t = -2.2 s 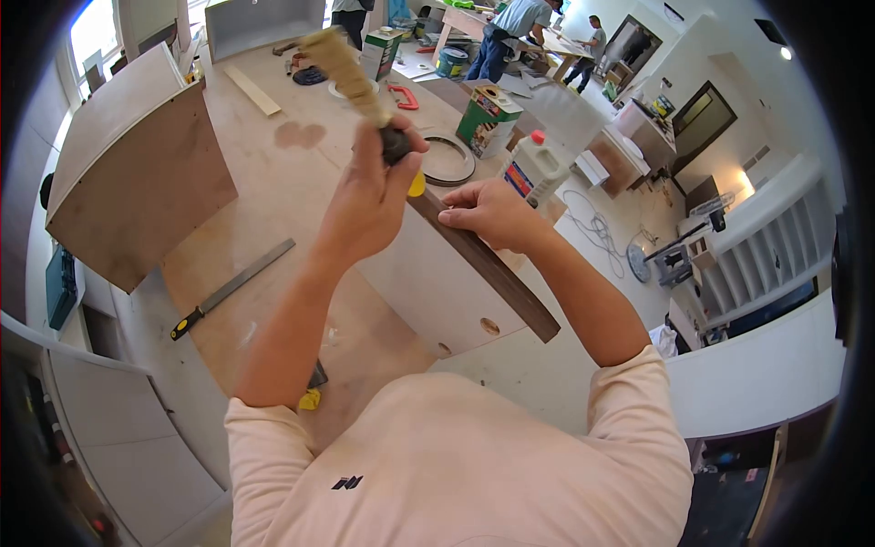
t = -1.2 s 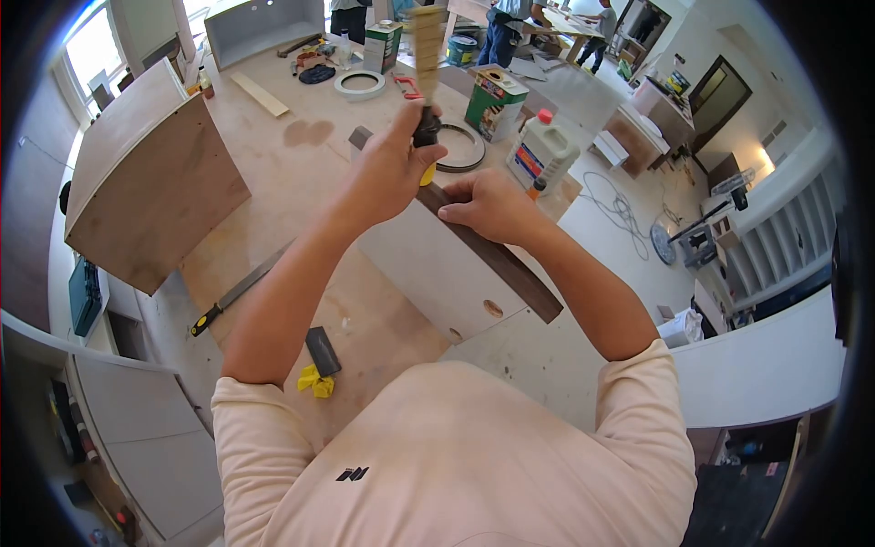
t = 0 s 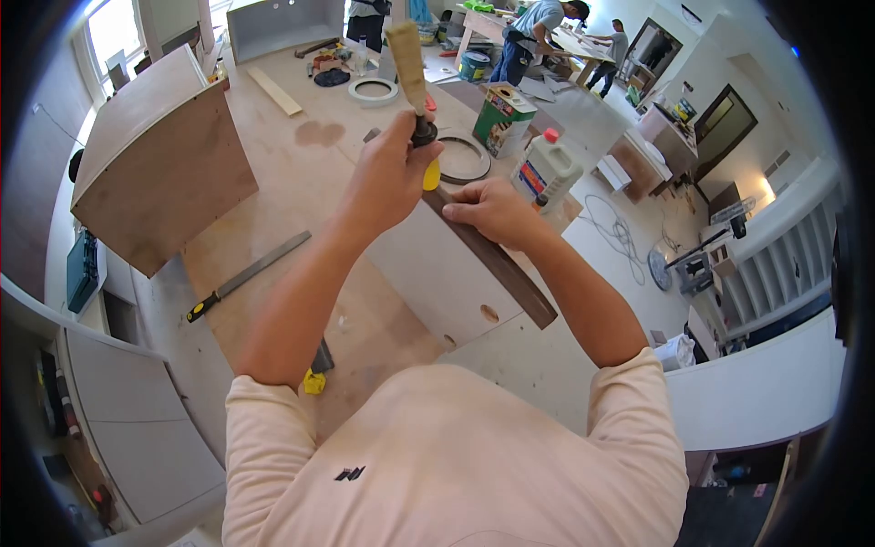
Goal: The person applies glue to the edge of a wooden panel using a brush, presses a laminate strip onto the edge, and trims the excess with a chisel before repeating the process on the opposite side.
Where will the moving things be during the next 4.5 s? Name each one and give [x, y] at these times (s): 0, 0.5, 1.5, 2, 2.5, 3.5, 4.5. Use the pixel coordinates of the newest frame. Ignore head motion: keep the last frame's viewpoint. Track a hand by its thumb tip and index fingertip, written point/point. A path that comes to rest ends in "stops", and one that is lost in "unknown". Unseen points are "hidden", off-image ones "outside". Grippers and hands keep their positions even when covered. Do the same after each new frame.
yellow-handled chisel: [421, 127] [411, 109] [433, 123] [463, 150] [468, 161] [367, 325] [347, 329]
white cabinet door panel with brown edge strip: [440, 264] [446, 263] [452, 260] [449, 264] [446, 266] [469, 253] [469, 338]
left hand: [436, 143]/[426, 119] [442, 139]/[431, 112] [456, 154]/[454, 124] [469, 175]/[467, 144] [461, 184]/[462, 151] [386, 331]/[375, 324] [358, 336]/[353, 331]
right hand: [445, 214]/[445, 211] [450, 219]/[449, 220] [463, 232]/[465, 233] [468, 232]/[465, 235] [471, 233]/[467, 235] [509, 243]/[515, 226] [497, 370]/[496, 362]

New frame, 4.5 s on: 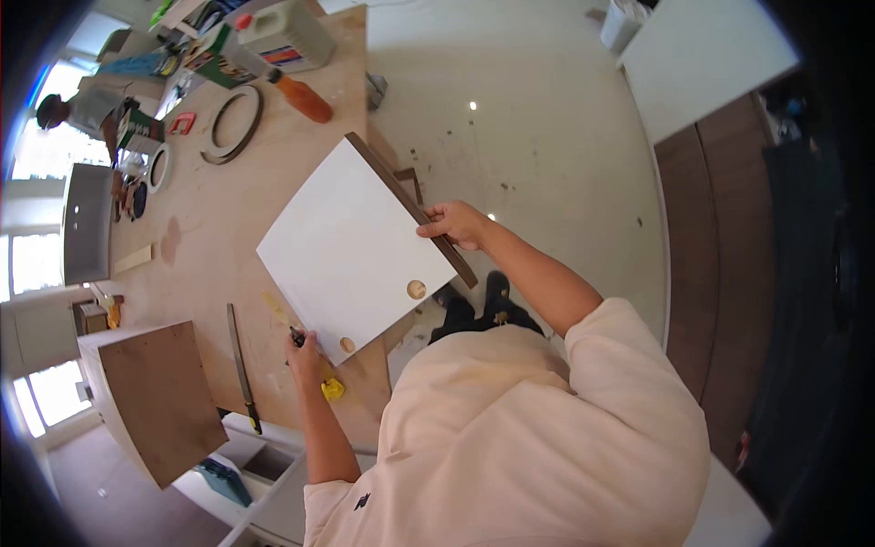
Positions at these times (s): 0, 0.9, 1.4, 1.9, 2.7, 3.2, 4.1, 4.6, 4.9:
yellow-handled chisel: [298, 338] [484, 253] [459, 219] [472, 205] [455, 218] [462, 220] [480, 223] [472, 212] [453, 219]
left hand: [310, 331]/[304, 332] [408, 274]/[401, 251] unknown
right hand: [417, 233]/[415, 221] [466, 255]/[466, 252] [444, 214]/[456, 208] [451, 201]/[466, 196] [436, 223]/[456, 209] [440, 224]/[460, 213] [440, 231]/[464, 218] [444, 214]/[468, 202] [437, 224]/[460, 211]

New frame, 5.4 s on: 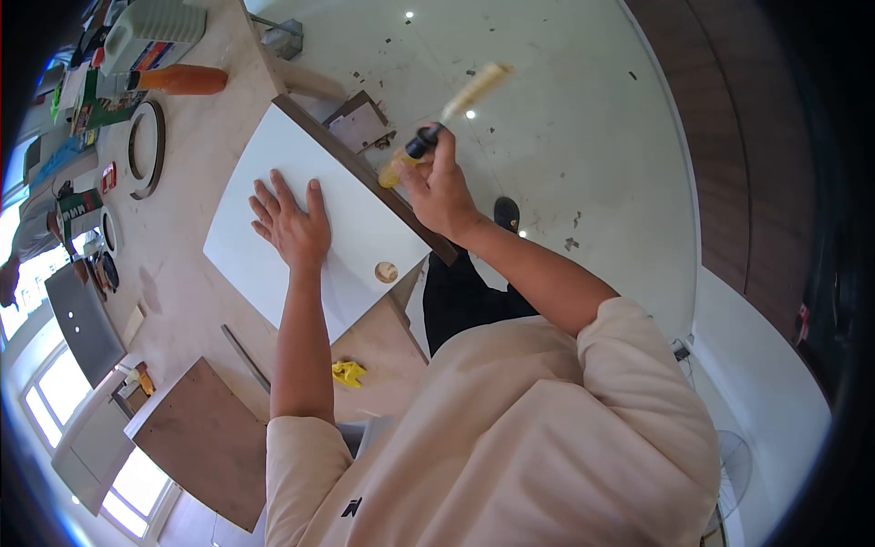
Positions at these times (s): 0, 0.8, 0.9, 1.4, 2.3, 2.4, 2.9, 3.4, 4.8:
yellow-handled chisel: [428, 137] [448, 129] [476, 114] [501, 106] [457, 145] [450, 149] [449, 159] [453, 176] [454, 180]
right hand: [406, 149]/[430, 123] [420, 152]/[438, 135] [439, 132]/[457, 117] [467, 114]/[489, 88] [427, 158]/[445, 140] [423, 163]/[441, 144] [426, 170]/[446, 148] [438, 177]/[457, 151] [426, 196]/[443, 171]

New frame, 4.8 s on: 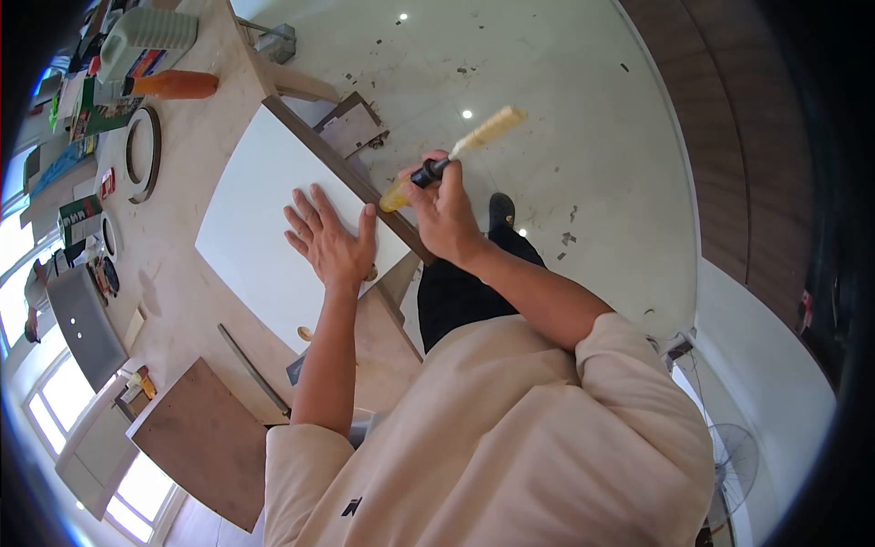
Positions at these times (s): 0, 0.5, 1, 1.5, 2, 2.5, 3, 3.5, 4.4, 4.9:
yellow-handled chisel: [433, 170] [442, 186] [439, 187] [435, 179] [443, 194] [456, 194] [468, 207] [500, 191] [364, 258] [190, 405]
white cabinet door panel with brown edge strip: [298, 226] [297, 229] [297, 229] [297, 230] [296, 228] [297, 229] [298, 230] [299, 231] [240, 296] [162, 395]
right hand: [406, 186]/[422, 161] [418, 192]/[436, 166] [412, 207]/[427, 177] [418, 188]/[438, 161] [417, 214]/[431, 183] [435, 215]/[454, 185] [448, 220]/[467, 193] [472, 207]/[489, 184] [341, 302]/[357, 272] [213, 438]/[195, 400]

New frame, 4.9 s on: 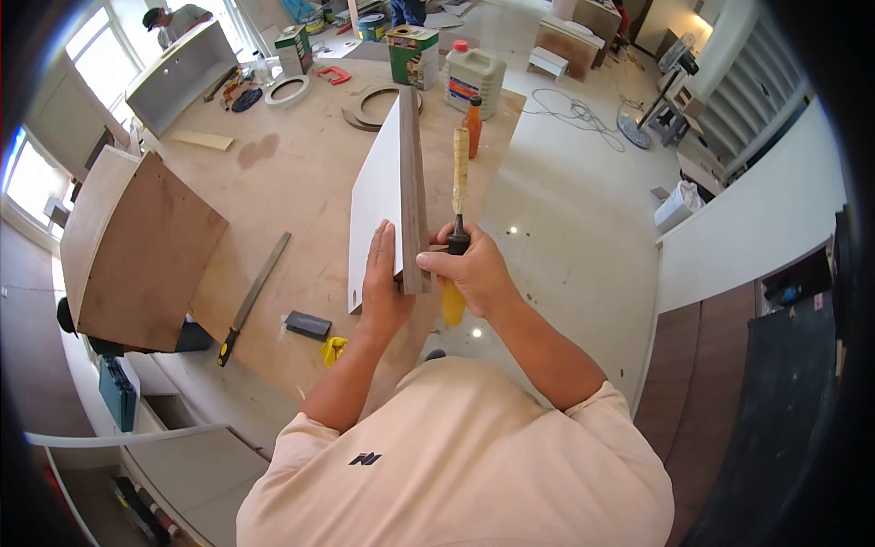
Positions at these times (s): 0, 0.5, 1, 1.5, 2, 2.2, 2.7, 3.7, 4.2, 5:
yellow-handled chisel: [458, 238] [371, 213] [345, 201] [407, 186] [490, 190] [533, 218] [535, 280] [571, 307] [553, 303] [544, 312]
white cabinet door panel with brown edge strip: [390, 205] [323, 192] [312, 225] [340, 205] [426, 186] [450, 212] [454, 245] [450, 250] hidden hidden
left hand: [405, 269]/[390, 225] [357, 252]/[319, 223] [302, 264]/[281, 261] [307, 263]/[275, 264] [428, 258]/[415, 220] [481, 286]/[487, 238] [478, 315]/[491, 277] [447, 269]/[435, 237] unknown
right hand: [423, 257]/[441, 239] [340, 232]/[356, 220] [321, 227]/[329, 216] [395, 205]/[391, 191] [479, 178]/[474, 186] [515, 214]/[520, 218] [522, 274]/[527, 279] [562, 300]/[568, 301] [544, 299]/[552, 298] [532, 305]/[538, 309]

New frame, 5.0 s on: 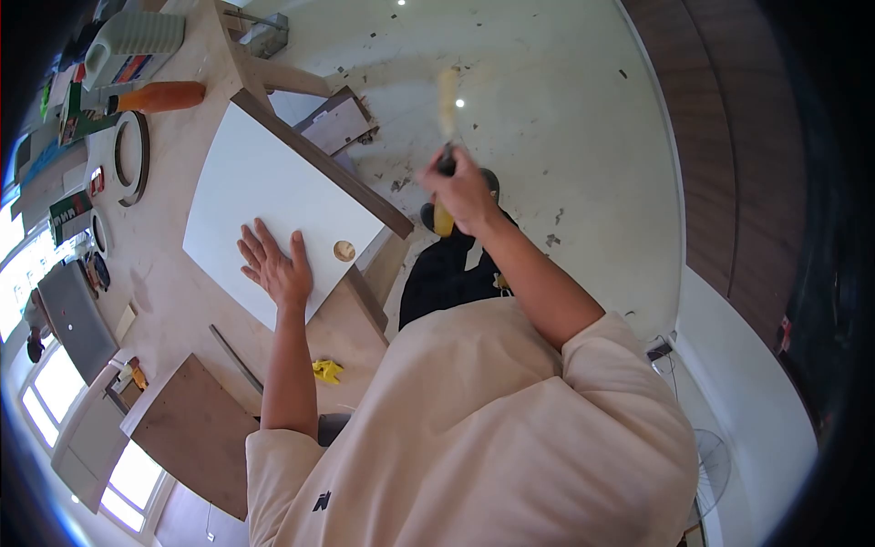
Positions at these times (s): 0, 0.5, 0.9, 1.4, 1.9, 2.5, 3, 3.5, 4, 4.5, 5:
yellow-handled chisel: [446, 163] [417, 193] [476, 130] [469, 138] [455, 145] [461, 129] [437, 128] [394, 125] [371, 107] [344, 80] [324, 71]
white cabinet door panel with brown edge strip: hidden hidden hidden hidden [282, 210] [282, 211] [278, 212] [274, 213] [270, 212] [266, 211] [263, 213]
right hand: [419, 172]/[433, 166] [393, 208]/[406, 199] [453, 130]/[463, 119] [442, 144]/[455, 129] [426, 157]/[442, 139] [436, 134]/[451, 118] [414, 132]/[429, 120] [378, 129]/[397, 114] [347, 119]/[369, 100] [320, 90]/[343, 78] [302, 76]/[318, 75]

